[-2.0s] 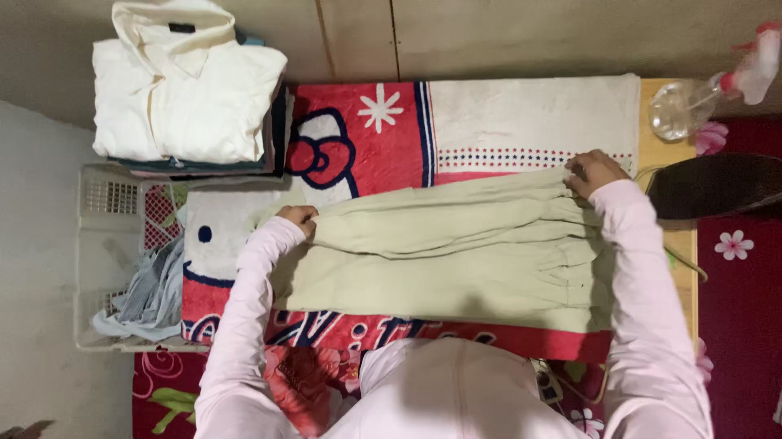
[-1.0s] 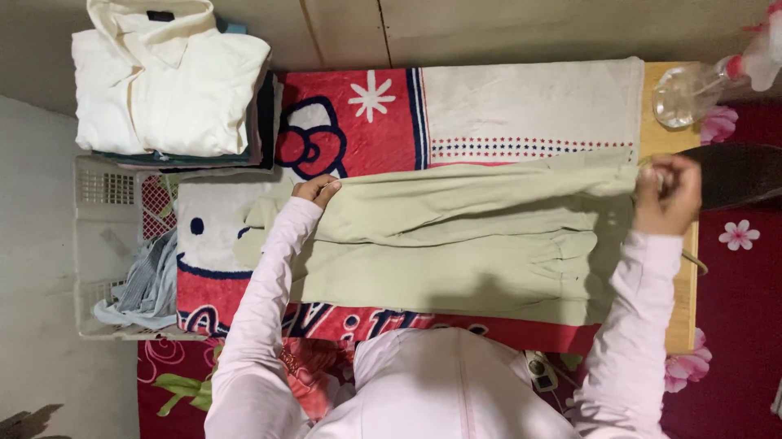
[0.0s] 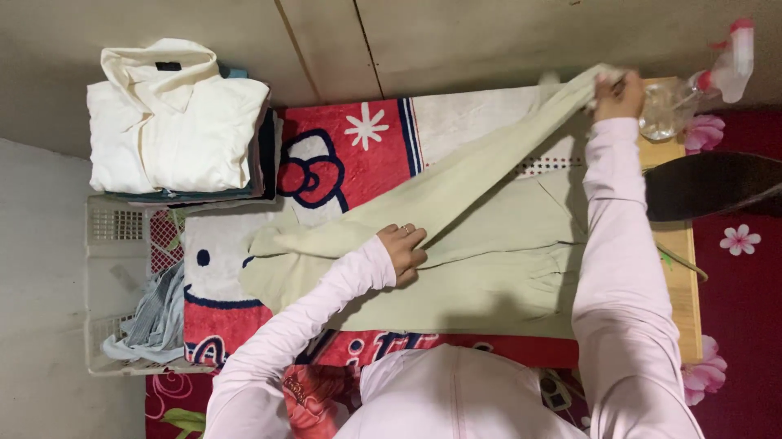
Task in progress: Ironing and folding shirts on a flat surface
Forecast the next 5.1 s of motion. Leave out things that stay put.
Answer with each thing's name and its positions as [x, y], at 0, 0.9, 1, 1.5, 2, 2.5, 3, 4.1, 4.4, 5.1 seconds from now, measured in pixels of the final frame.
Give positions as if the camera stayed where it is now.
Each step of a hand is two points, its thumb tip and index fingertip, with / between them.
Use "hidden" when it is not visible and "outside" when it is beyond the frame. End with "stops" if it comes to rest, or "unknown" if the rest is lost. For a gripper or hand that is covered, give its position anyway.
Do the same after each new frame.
pale green long-sleeved shirt: [434, 250] [444, 262] [447, 262] [432, 246] [439, 262] [438, 266] [446, 268] [456, 262] [445, 247] [436, 261]
left hand: [414, 267]/[415, 258] [431, 279]/[424, 273] [448, 273]/[441, 260] [464, 269]/[461, 268] [346, 227]/[334, 217] [340, 243]/[350, 231] [438, 266]/[440, 250] [446, 271]/[447, 264] [451, 281]/[454, 265] [358, 225]/[351, 215]
right hand: [604, 73]/[610, 80] [583, 227]/[595, 198] [585, 190]/[586, 181] [593, 164]/[596, 160] [490, 201]/[485, 197] [488, 195]/[489, 190] [489, 208]/[487, 202] [506, 198]/[497, 190] [503, 184]/[501, 183] [449, 201]/[462, 197]

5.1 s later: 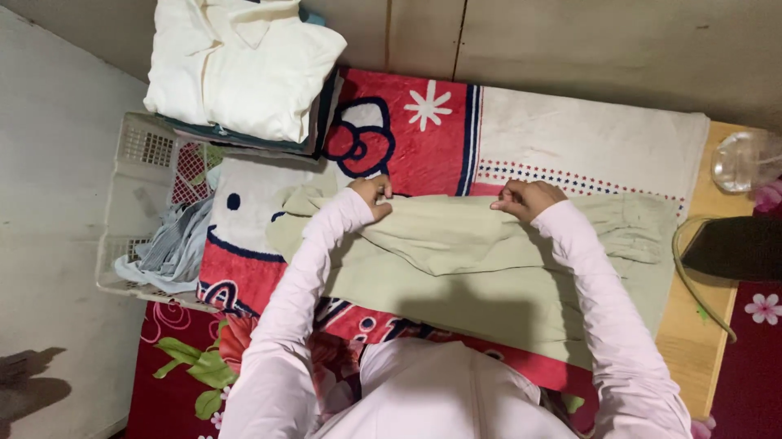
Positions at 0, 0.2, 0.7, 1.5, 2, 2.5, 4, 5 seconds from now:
pale green long-sleeved shirt: [464, 262] [467, 264] [465, 263] [507, 280] [490, 277] [479, 278] [440, 273] [440, 273]
black electric iron: [737, 248] [737, 248] [737, 248] [737, 248] [725, 259] [685, 298] [475, 246] [413, 232]
left hand: [394, 207]/[389, 196] [376, 197]/[369, 197] [447, 277]/[444, 264] [522, 240]/[515, 233] [536, 222]/[536, 219] [548, 214]/[546, 209] [386, 253]/[339, 214] [386, 256]/[335, 215]
right hand: [494, 206]/[508, 205] [504, 195]/[523, 202] [612, 267]/[613, 249] [725, 306]/[757, 311] outside [751, 284]/[762, 275] [469, 242]/[490, 239] [398, 227]/[415, 212]

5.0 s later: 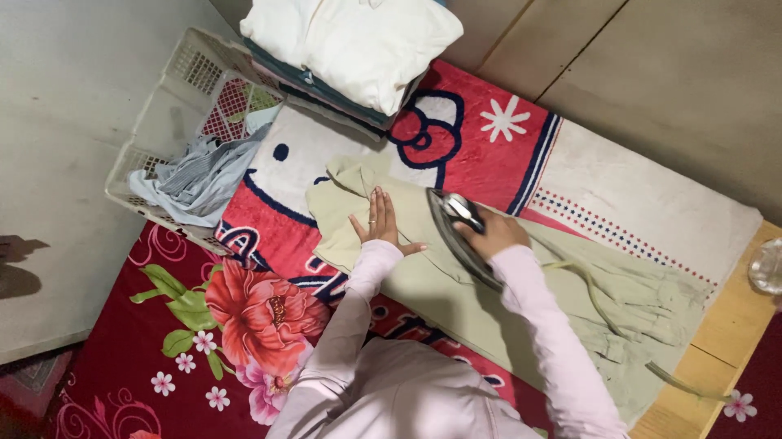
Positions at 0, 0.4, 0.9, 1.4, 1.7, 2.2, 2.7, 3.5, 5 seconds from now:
black electric iron: [464, 234] [566, 284] [564, 298] [537, 294] [559, 292] [600, 301] [556, 288] [547, 262] [639, 299]
left hand: [426, 250]/[387, 195] [429, 250]/[388, 194] [487, 214]/[496, 206] [603, 220]/[598, 218] [603, 265]/[601, 257] [610, 273]/[607, 260] [622, 256]/[621, 253] [510, 159]/[520, 155] [552, 240]/[556, 237]
right hand: [456, 226]/[471, 215] [564, 276]/[582, 288] [580, 290]/[571, 297] [532, 274]/[535, 280] [555, 267]/[559, 276] [600, 277]/[606, 286] [542, 261]/[550, 267] [535, 238]/[544, 243] [660, 273]/[660, 288]

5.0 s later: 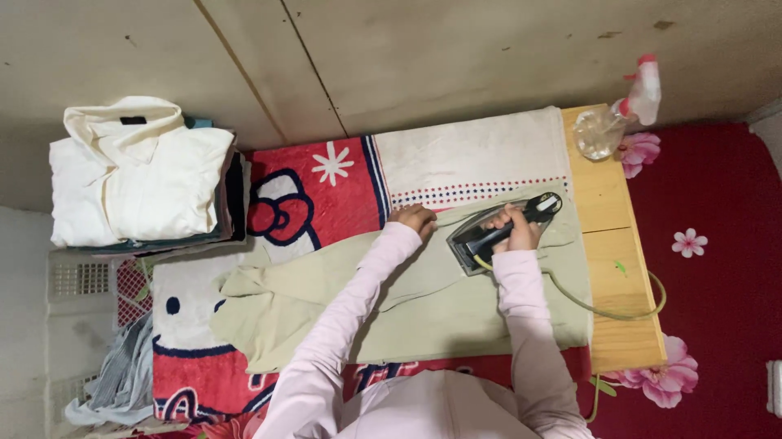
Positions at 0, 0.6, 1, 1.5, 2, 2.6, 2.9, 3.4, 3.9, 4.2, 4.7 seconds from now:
black electric iron: [501, 232] [508, 227] [472, 242] [471, 230] [429, 258] [608, 189] [650, 212] [653, 207] [688, 225] [704, 240] [666, 227]
left hand: [433, 223]/[435, 219] [439, 214]/[435, 211] [434, 205]/[430, 206] [385, 224]/[379, 221] [340, 239]/[332, 240] [486, 277]/[492, 257] [514, 268]/[518, 243] [524, 256]/[528, 242] [592, 283]/[603, 272] [602, 246]/[593, 245] [570, 221]/[575, 216]
right hand: [504, 202]/[512, 212] [505, 215]/[507, 232] [464, 228]/[466, 230] [464, 217]/[470, 221] [416, 257]/[415, 246] [619, 233]/[631, 209] [642, 244]/[672, 229] [643, 235]/[672, 221] [668, 247]/[697, 227] [702, 247]/[739, 225] [704, 230]/[747, 209]

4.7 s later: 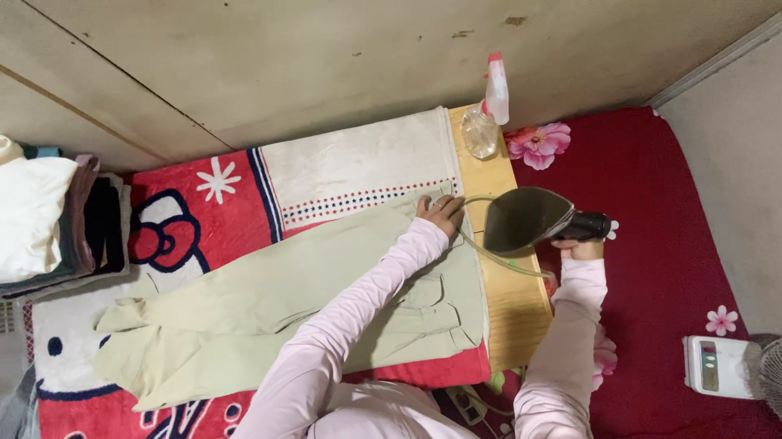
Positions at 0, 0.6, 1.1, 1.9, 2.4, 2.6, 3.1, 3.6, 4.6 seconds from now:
pale green long-sleeved shirt: [293, 302] [293, 302] [293, 302] [322, 302] [299, 311] [290, 308] [287, 309] [290, 319] [298, 302]
black electric iron: [535, 221] [539, 206] [537, 206] [511, 213] stops
left hand: [458, 220]/[462, 214] [356, 291]/[349, 265] [332, 309]/[334, 280] [306, 308]/[313, 293] [231, 312]/[238, 296] [201, 247]/[214, 238] [196, 305]/[208, 289] [212, 346]/[214, 315] [130, 302]/[124, 293]
right hand: [562, 222]/[598, 198] [528, 231]/[558, 209] [532, 229]/[560, 222] [426, 248]/[436, 237] [415, 241]/[422, 224] [410, 214]/[416, 197] [397, 283]/[400, 273] [416, 285]/[416, 274] [227, 252]/[232, 249]

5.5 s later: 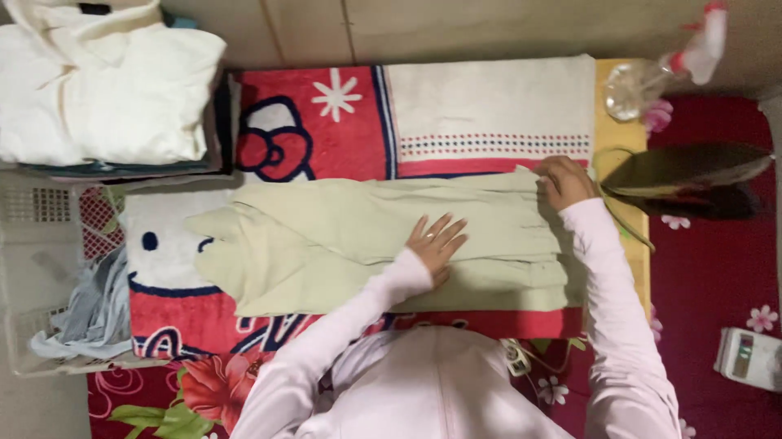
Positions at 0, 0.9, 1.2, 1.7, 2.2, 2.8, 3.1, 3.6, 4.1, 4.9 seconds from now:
pale green long-sleeved shirt: [391, 246] [399, 243] [400, 247] [403, 246] [335, 243] [349, 246] [357, 244] [459, 116] [431, 196] [433, 191]
left hand: [447, 271]/[465, 238] [513, 283]/[530, 248] [508, 299]/[529, 250] [505, 271]/[524, 258] [363, 273]/[375, 261] [372, 278]/[347, 300] [359, 266]/[350, 280] [407, 149]/[379, 123] [385, 185]/[356, 171] [381, 168]/[365, 147]
right hand: [542, 178]/[536, 170] [533, 195]/[525, 164] [514, 207]/[516, 184] [546, 221]/[545, 181] [378, 197]/[350, 174] [373, 207]/[371, 179] [387, 220]/[384, 198] [520, 145]/[536, 112] [482, 199]/[494, 192] [482, 154]/[497, 142]

